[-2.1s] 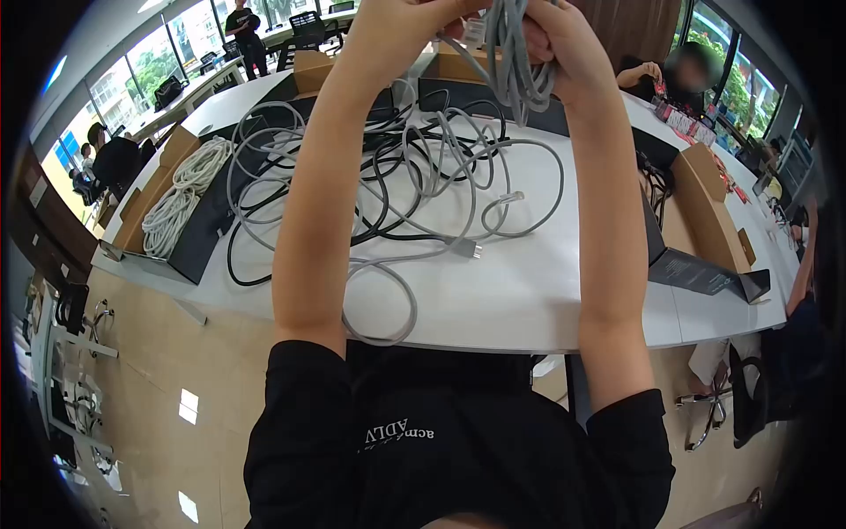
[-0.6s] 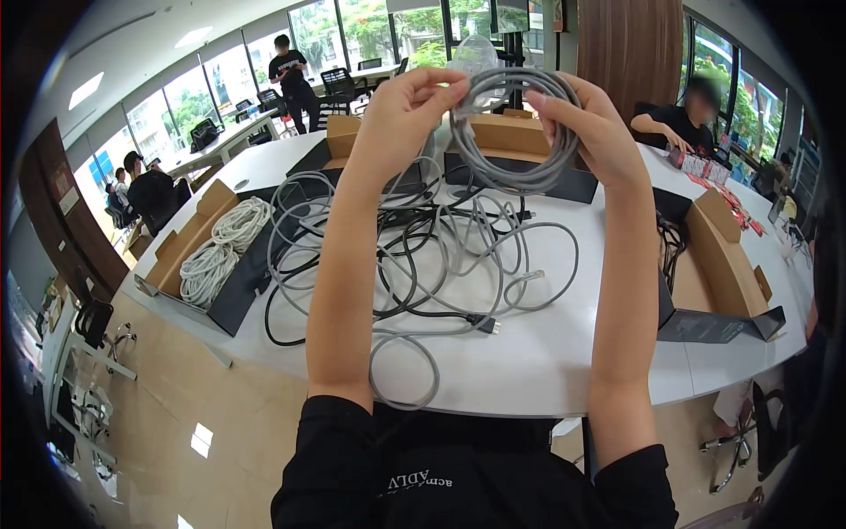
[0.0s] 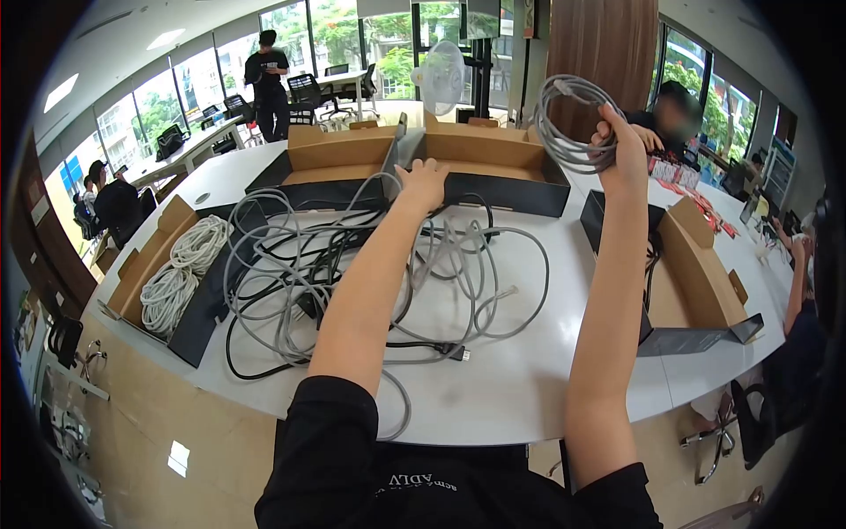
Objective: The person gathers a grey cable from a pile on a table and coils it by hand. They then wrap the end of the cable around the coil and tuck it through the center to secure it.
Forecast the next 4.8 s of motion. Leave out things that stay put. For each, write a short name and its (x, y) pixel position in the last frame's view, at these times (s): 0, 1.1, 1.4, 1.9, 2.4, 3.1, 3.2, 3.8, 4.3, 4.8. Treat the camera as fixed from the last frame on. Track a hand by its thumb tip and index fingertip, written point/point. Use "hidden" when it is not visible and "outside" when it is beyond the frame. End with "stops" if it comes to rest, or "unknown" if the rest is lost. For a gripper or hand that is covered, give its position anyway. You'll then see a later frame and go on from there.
small coiled grey cable: (578, 124) (515, 189) stops
long grey network cable: (469, 271) (464, 289) (442, 279) (427, 285) (455, 234) (463, 242) (455, 227) (374, 186) (556, 210) (592, 217)
left hand: (436, 192)/(440, 167) (433, 206)/(426, 194) (439, 212)/(408, 218) (410, 217)/(394, 217) (416, 115)/(404, 106) (497, 190)/(519, 169) (495, 172)/(515, 155) (372, 126)/(386, 95) (397, 107)/(390, 65) (386, 89)/(386, 127)
right hand: (608, 106)/(603, 112) (493, 157)/(493, 154) (439, 234)/(440, 205) (407, 235)/(407, 221) (548, 56)/(518, 41) (472, 101)/(449, 71) (475, 95)/(459, 69) (440, 140)/(443, 92) (470, 138)/(460, 149) (490, 115)/(487, 112)

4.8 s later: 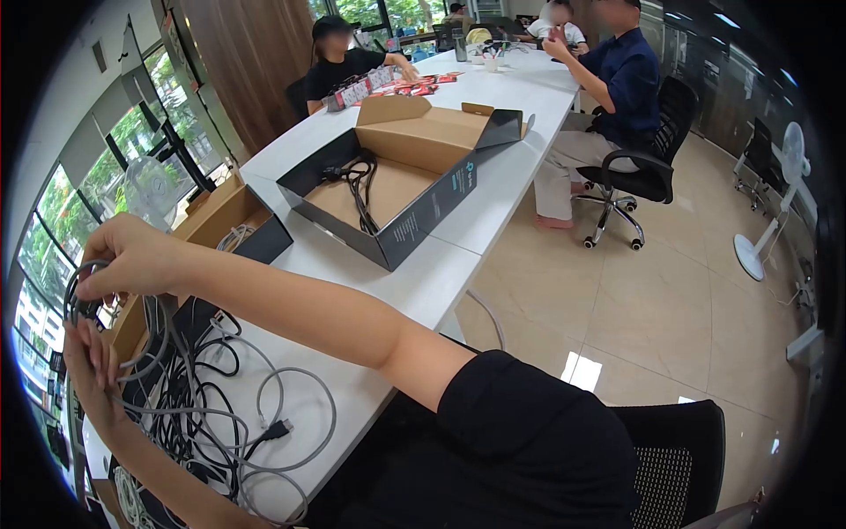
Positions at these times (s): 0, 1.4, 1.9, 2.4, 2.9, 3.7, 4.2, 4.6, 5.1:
long grey network cable: (119, 317) (84, 344) (89, 305) (85, 330) (102, 371) (80, 335) (74, 357) (89, 384) (100, 370)
right hand: (88, 296)/(92, 288) (80, 273)/(80, 281) (102, 221)/(96, 219) (77, 271)/(81, 273) (70, 327)/(87, 328) (107, 262)/(120, 268) (118, 264)/(129, 264) (177, 408)/(152, 377) (170, 385)/(168, 368)

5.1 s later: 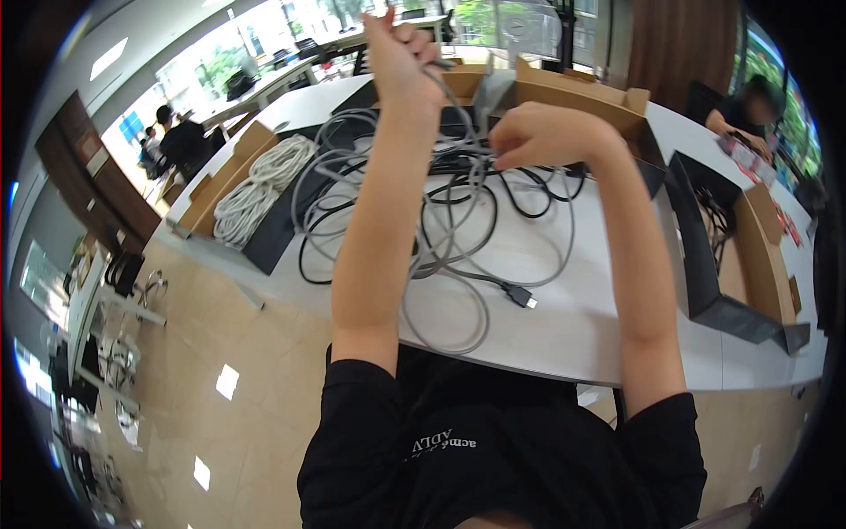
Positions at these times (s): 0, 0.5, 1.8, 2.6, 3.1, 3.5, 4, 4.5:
long grey network cable: (436, 73) (577, 132) (324, 296) (342, 313) (263, 327) (376, 346) (359, 393) (325, 405)
left hand: (361, 17)/(399, 13) (564, 28)/(586, 130) (276, 325)/(283, 317) (294, 329)/(311, 358) (196, 348)/(235, 376) (329, 325)/(331, 356) (359, 333)/(341, 307) (288, 342)/(313, 347)
right hand: (501, 165)/(509, 152) (587, 43)/(579, 37) (336, 229)/(324, 265) (327, 304)/(343, 276) (401, 317)/(377, 293) (333, 315)/(308, 287) (354, 370)/(277, 360) (409, 320)/(371, 291)

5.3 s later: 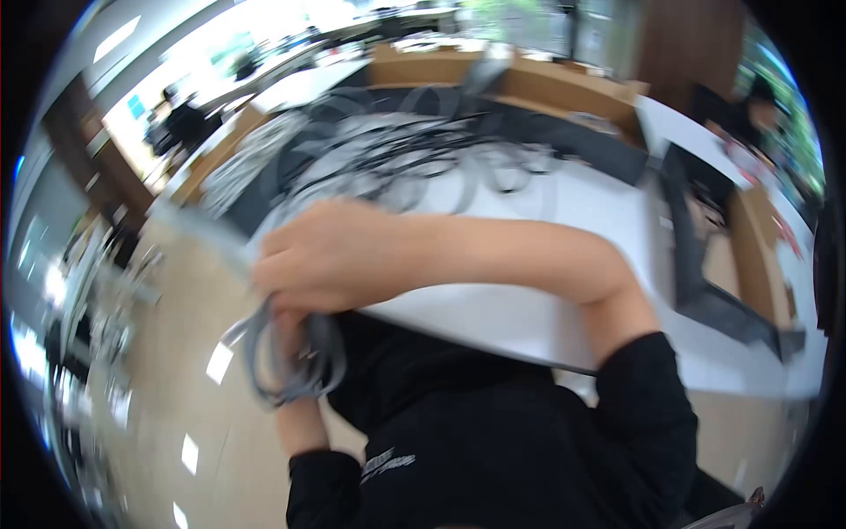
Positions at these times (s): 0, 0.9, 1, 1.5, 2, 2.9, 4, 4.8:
long grey network cable: (293, 350) (184, 286) (163, 298) (103, 431) (185, 358) (292, 279) (297, 297) (254, 291)
tangle of black and grey cables: (403, 156) (403, 156) (405, 152) (403, 140) (366, 172) stops
left hand: (291, 270)/(303, 283) (157, 206)/(170, 235) (131, 204)/(147, 235) (56, 409)/(70, 422) (143, 300)/(172, 314) (284, 279)/(276, 274) (325, 309)/(318, 275) (223, 305)/(235, 327)
right hand: (290, 307)/(289, 286) (335, 196)/(305, 184) (344, 171)/(320, 159) (431, 108)/(433, 91) (431, 132)/(396, 80) (277, 269)/(251, 259) (329, 281)/(320, 268) (280, 308)/(282, 275)

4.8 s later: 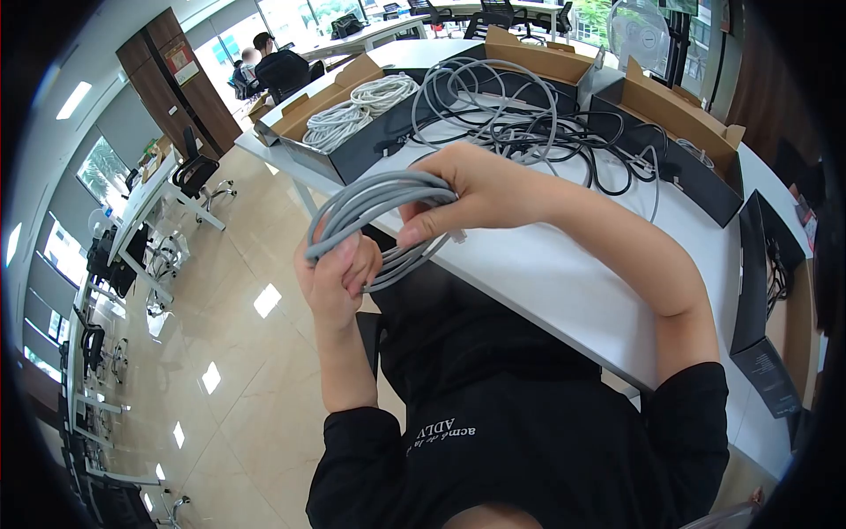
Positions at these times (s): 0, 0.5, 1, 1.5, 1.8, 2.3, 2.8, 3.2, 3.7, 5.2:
long grey network cable: (381, 225) (426, 261) (397, 184) (362, 205) (361, 197) (370, 206) (394, 221) (393, 224) (386, 225) (413, 228)
left hand: (342, 231)/(345, 259) (417, 256)/(419, 246) (412, 253)/(414, 203) (339, 210)/(350, 247) (324, 218)/(329, 255) (342, 229)/(341, 265) (316, 281)/(364, 270) (392, 396)/(428, 276) (458, 312)/(417, 280) (349, 359)/(410, 223)
right hand: (410, 247)/(411, 217) (428, 283)/(449, 261) (418, 147)/(401, 168) (378, 204)/(393, 216) (387, 230)/(394, 139) (390, 221)/(386, 101) (405, 174)/(414, 199) (412, 158)/(455, 175) (399, 179)/(399, 187) (418, 132)/(458, 162)

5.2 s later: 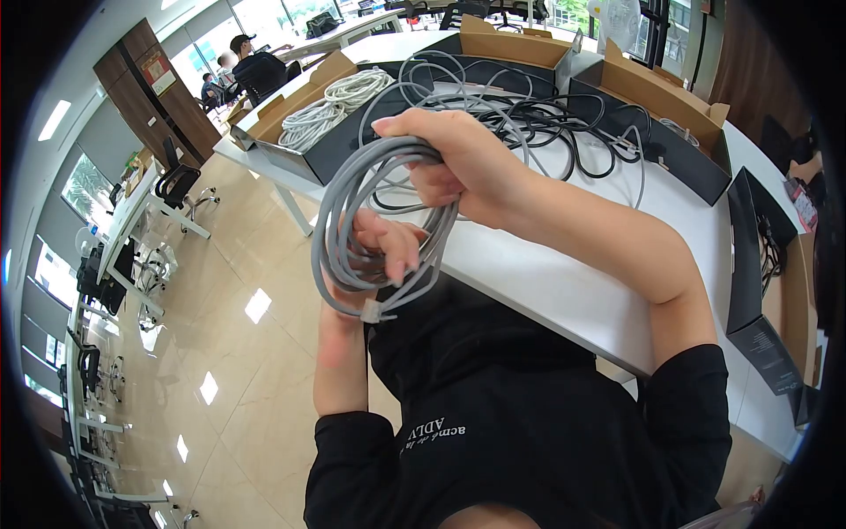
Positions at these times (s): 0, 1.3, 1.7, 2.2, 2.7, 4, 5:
long grey network cable: (383, 225) (402, 248) (419, 198) (364, 195) (352, 215) (408, 135) (400, 153)
left hand: (328, 366)/(381, 220) (409, 251)/(379, 220) (423, 232)/(362, 178) (395, 215)/(381, 185) (372, 222)/(388, 216) (381, 210)/(355, 203) (352, 188)/(364, 169)
right hand: (384, 124)/(428, 153) (426, 240)/(426, 225) (404, 164)/(402, 151) (368, 178)/(370, 185) (362, 226)/(401, 241) (403, 99)/(425, 121) (432, 147)/(434, 132)

